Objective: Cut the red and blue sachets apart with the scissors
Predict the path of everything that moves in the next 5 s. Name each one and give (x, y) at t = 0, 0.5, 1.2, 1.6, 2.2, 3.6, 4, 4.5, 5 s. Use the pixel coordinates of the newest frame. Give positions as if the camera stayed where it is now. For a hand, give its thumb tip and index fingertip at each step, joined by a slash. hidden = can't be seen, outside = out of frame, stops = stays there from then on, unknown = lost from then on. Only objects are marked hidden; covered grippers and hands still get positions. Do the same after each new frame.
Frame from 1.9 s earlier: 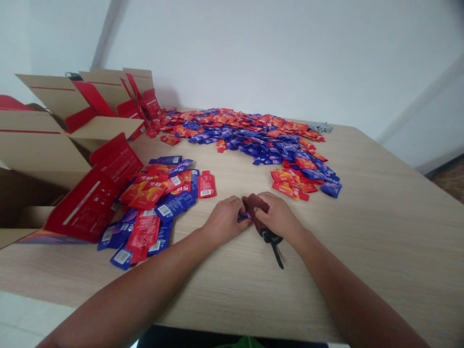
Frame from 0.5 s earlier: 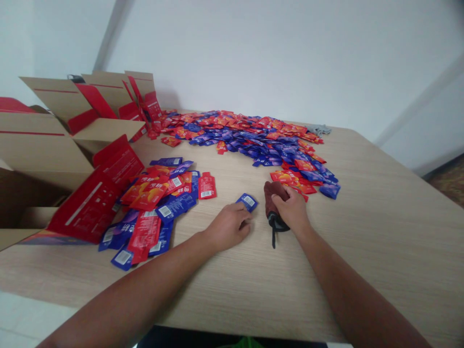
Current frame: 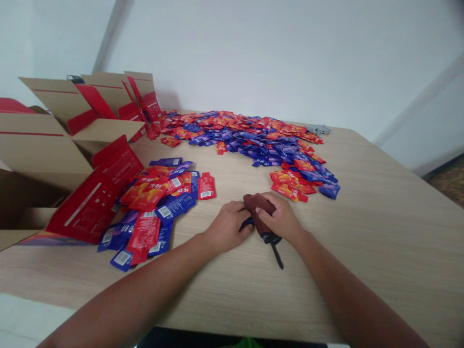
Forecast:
brown cloth-covered tool with black strap: (262, 217) (262, 216) (269, 210) (260, 219) (266, 212) (268, 210) (265, 210) (262, 215) (270, 209)
blue sachet: (246, 221) (247, 221) (251, 213) (245, 222) (250, 214) (251, 213) (250, 215) (248, 221) (251, 213)
right hand: (261, 209)/(256, 202) (259, 208)/(255, 202) (267, 201)/(268, 199) (258, 208)/(253, 200) (262, 202)/(262, 200) (265, 200)/(267, 199) (264, 199)/(265, 194) (258, 206)/(256, 199) (268, 198)/(269, 196)

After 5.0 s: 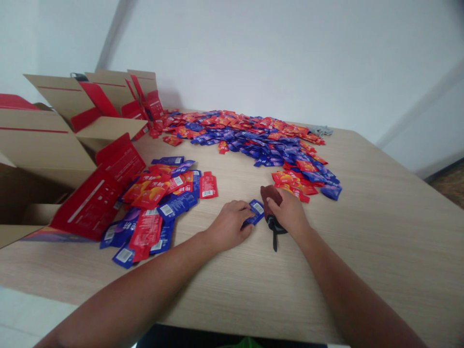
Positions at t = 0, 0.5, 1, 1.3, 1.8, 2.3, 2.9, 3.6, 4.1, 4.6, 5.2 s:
brown cloth-covered tool with black strap: (271, 209) (266, 214) (270, 210) (269, 210) (269, 211) (272, 209) (273, 210) (269, 213) (269, 213) (262, 221) (271, 212)
blue sachet: (253, 213) (251, 217) (253, 214) (252, 214) (253, 213) (254, 213) (253, 214) (250, 213) (252, 213) (245, 218) (252, 212)
left hand: (251, 227)/(257, 220) (252, 226)/(257, 220) (252, 226)/(257, 220) (253, 226)/(256, 221) (252, 226)/(257, 219) (251, 227)/(256, 220) (248, 224)/(255, 223) (252, 223)/(248, 217) (250, 222)/(249, 221) (248, 222)/(248, 218) (249, 222)/(248, 216)
right hand: (269, 198)/(271, 196) (261, 205)/(259, 199) (267, 201)/(269, 199) (265, 200)/(266, 195) (266, 201)/(267, 200) (270, 197)/(272, 193) (270, 200)/(271, 197) (268, 200)/(269, 194) (267, 203)/(267, 200) (257, 211)/(255, 203) (269, 201)/(270, 197)

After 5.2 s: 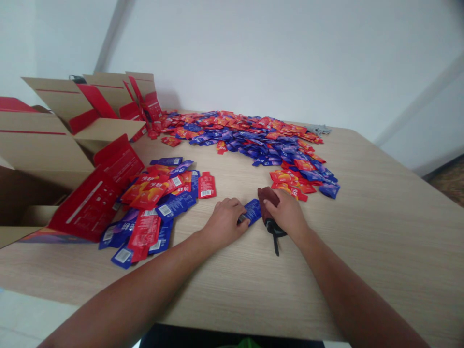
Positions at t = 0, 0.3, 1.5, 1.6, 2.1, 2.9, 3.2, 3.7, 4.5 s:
brown cloth-covered tool with black strap: (270, 211) (260, 217) (261, 217) (263, 215) (273, 206) (272, 206) (271, 207) (273, 203) (269, 210)
blue sachet: (251, 212) (245, 218) (245, 218) (246, 215) (250, 207) (196, 214) stops
red and orange sachet: hidden hidden hidden hidden hidden hidden hidden (276, 177) (249, 206)
left hand: (247, 221)/(247, 216) (246, 221)/(246, 218) (247, 223)/(248, 215) (247, 223)/(248, 214) (237, 218)/(250, 208) (226, 200)/(235, 193) (249, 191)/(255, 182) (278, 182)/(277, 173) (248, 208)/(248, 206)
right hand: (267, 200)/(268, 196) (256, 207)/(256, 200) (254, 209)/(252, 201) (257, 206)/(257, 201) (271, 197)/(272, 193) (269, 197)/(270, 192) (270, 197)/(271, 196) (273, 192)/(274, 189) (267, 199)/(268, 195)

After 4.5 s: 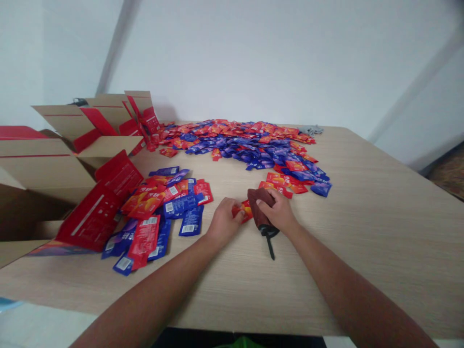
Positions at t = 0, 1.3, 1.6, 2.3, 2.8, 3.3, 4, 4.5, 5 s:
brown cloth-covered tool with black strap: (261, 213) (260, 217) (256, 222) (263, 215) (259, 219) (258, 218) (262, 216) (258, 220) (262, 215)
red and orange sachet: (243, 210) (245, 219) (241, 218) (246, 218) (244, 219) (244, 218) (246, 218) (243, 219) (246, 218)
left hand: (242, 212)/(242, 210) (243, 224)/(245, 219) (244, 222)/(242, 216) (245, 224)/(242, 212) (245, 223)/(243, 199) (246, 223)/(243, 200) (245, 224)/(243, 200) (244, 223)/(247, 205) (245, 224)/(244, 201)
right hand: (259, 201)/(260, 197) (256, 206)/(256, 199) (250, 214)/(249, 206) (259, 205)/(259, 198) (254, 211)/(254, 207) (254, 210)/(252, 202) (258, 207)/(257, 201) (253, 212)/(252, 205) (258, 207)/(258, 199)

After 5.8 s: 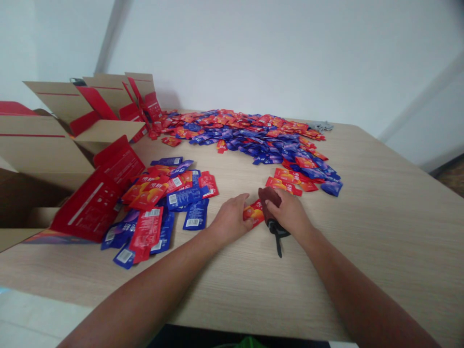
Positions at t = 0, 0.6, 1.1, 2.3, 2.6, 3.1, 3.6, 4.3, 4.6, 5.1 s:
brown cloth-covered tool with black strap: (271, 211) (266, 217) (274, 206) (268, 219) (267, 221) (267, 220) (270, 213) (269, 215) (266, 221) (270, 213)
red and orange sachet: (254, 213) (250, 215) (253, 209) (252, 234) (251, 234) (251, 232) (252, 228) (252, 228) (250, 233) (252, 227)
left hand: (250, 219)/(250, 196) (252, 218)/(256, 201) (250, 218)/(250, 195) (255, 223)/(255, 223) (253, 222)/(252, 196) stops
right hand: (268, 201)/(268, 194) (260, 209)/(258, 201) (272, 197)/(273, 193) (263, 211)/(259, 203) (262, 215)/(257, 206) (262, 212)/(258, 205) (265, 206)/(264, 203) (264, 205)/(264, 201) (259, 214)/(255, 205) (266, 204)/(264, 199)

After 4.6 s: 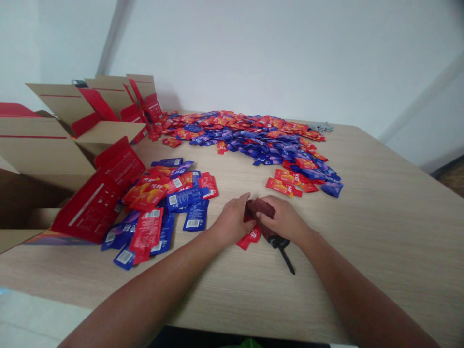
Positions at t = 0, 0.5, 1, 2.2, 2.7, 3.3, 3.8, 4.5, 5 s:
brown cloth-covered tool with black strap: (266, 222) (270, 214) (267, 218) (273, 210) (273, 210) (265, 223) (262, 224) (266, 217) (266, 217)
red and orange sachet: (250, 234) (252, 228) (251, 233) (257, 215) (252, 207) (248, 214) stops
left hand: (253, 222)/(251, 195) (255, 222)/(252, 195) (253, 222)/(251, 195) (251, 226)/(260, 217) (249, 214)/(254, 210) (251, 218)/(249, 191) (250, 219)/(250, 192) (249, 219)/(249, 193) (250, 220)/(255, 197)
right hand: (259, 215)/(256, 206) (266, 205)/(264, 200) (261, 212)/(258, 204) (270, 199)/(271, 194) (271, 198)/(273, 192) (258, 215)/(255, 206) (257, 215)/(251, 203) (262, 208)/(259, 203) (262, 207)/(259, 198)

